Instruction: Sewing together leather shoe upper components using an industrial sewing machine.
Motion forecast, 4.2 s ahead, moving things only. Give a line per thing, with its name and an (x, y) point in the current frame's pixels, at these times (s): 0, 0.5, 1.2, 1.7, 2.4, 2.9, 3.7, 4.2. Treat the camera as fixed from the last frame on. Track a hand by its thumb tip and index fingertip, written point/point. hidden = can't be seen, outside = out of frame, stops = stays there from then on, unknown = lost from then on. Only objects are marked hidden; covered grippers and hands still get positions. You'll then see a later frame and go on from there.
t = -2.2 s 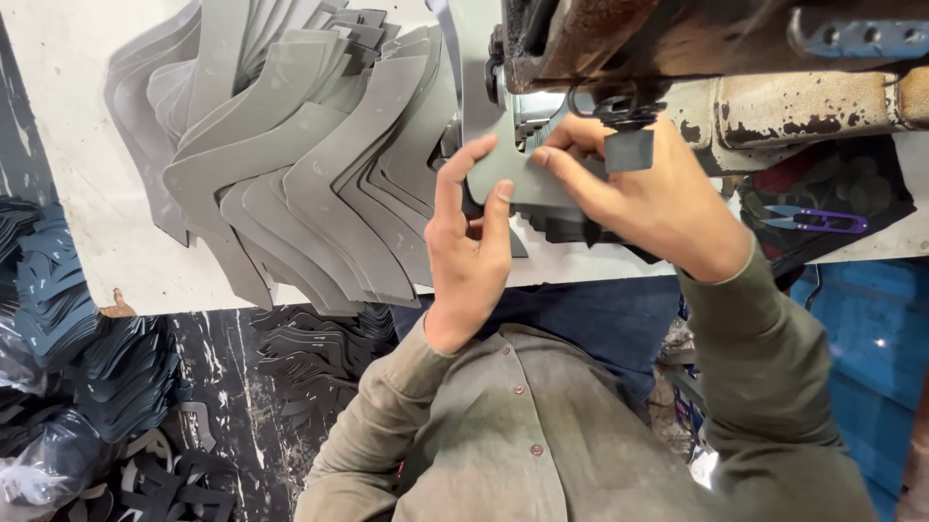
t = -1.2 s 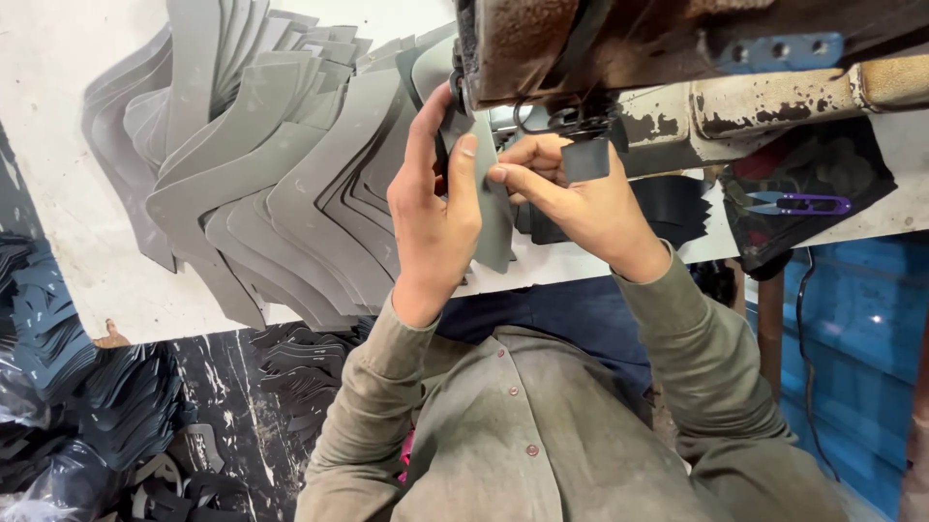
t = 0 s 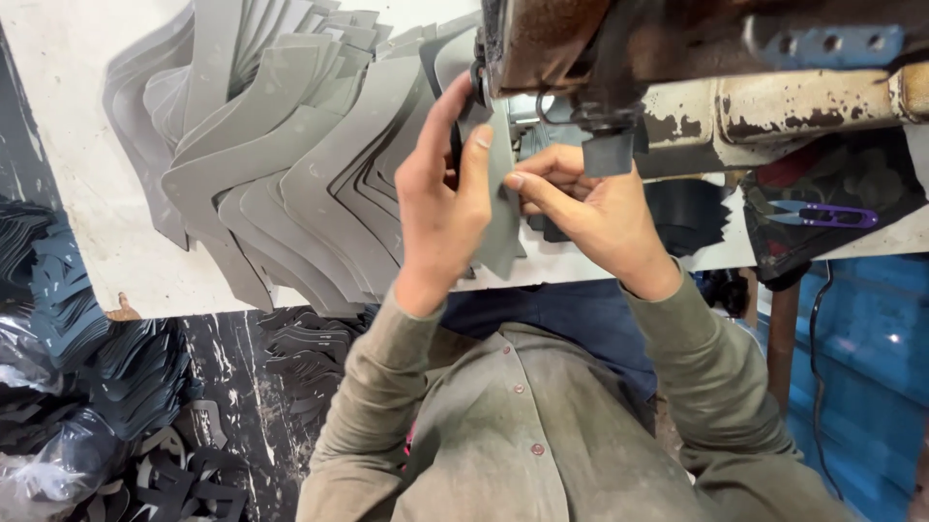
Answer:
grey leather piece with black layer: (496, 123) (477, 132) (470, 113) (451, 60) hidden hidden hidden hidden
grey V-shaped leather piece: (311, 180) (311, 180) (311, 180) (311, 180) (311, 180) (311, 180) (274, 225) (471, 308)
black V-shaped leather piece: (557, 229) (557, 229) (557, 229) (557, 229) (557, 229) (588, 233) (503, 260) (439, 201)
left hand: (478, 134)/(456, 74) (472, 157)/(461, 92) (470, 140)/(467, 86) (468, 72)/(467, 45) (421, 100)/(466, 71) (365, 204)/(351, 175) (285, 267)/(296, 259) (419, 231)/(463, 213)
right hand: (521, 182)/(514, 178) (507, 183)/(494, 182) (501, 171)/(492, 172) (513, 135)/(503, 127) (577, 200)/(589, 182) (590, 203)/(608, 199) (517, 258)/(510, 256) (500, 340)/(502, 333)

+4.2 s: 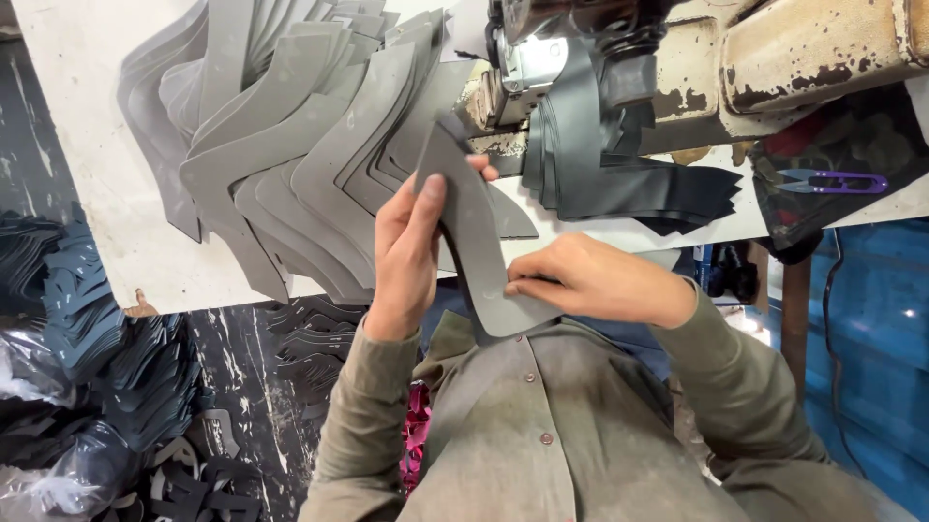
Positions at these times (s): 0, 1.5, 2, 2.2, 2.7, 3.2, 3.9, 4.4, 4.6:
grey V-shaped leather piece: (483, 268) (479, 237) (486, 224) (491, 214) (493, 142) (511, 103) (484, 100) (481, 111) (477, 83)
black V-shaped leather piece: (453, 130) (452, 121) (451, 120) (448, 114) (455, 165) (456, 86) (452, 118) (441, 65) (443, 81)
left hand: (432, 177)/(474, 161) (503, 109)/(482, 51) (497, 114)/(474, 50) (493, 100)/(475, 45) (500, 156)/(472, 111) (481, 93)/(463, 44) (483, 109)/(468, 61) (478, 130)/(471, 77) (481, 94)/(476, 56)
right hand: (515, 294)/(517, 289) (503, 228)/(496, 221) (505, 207)/(501, 204) (512, 193)/(507, 187) (536, 127)/(540, 117) (561, 99)/(575, 92) (518, 155)/(509, 157) (516, 133)/(501, 141) (518, 115)/(502, 122)

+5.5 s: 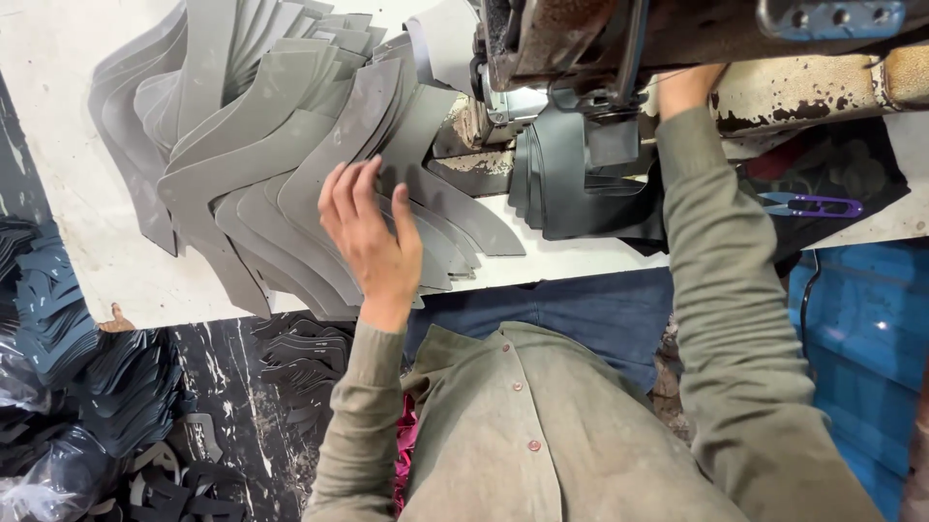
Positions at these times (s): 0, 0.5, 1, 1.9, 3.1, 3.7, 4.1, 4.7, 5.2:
grey V-shaped leather piece: (305, 188) (305, 188) (305, 188) (308, 194) (451, 273) (435, 258) (447, 272) (490, 227) (469, 209)
black V-shaped leather piece: (569, 200) (569, 200) (569, 200) (576, 190) (438, 332) (435, 234) (433, 163) (444, 204) (448, 232)
left hand: (399, 187)/(375, 159) (400, 206)/(373, 180) (399, 205)/(373, 179) (323, 202)/(294, 186) (455, 196)/(467, 139) (452, 164)/(457, 120) (478, 154)/(459, 98) (483, 192)/(458, 136) (488, 224)/(464, 172)

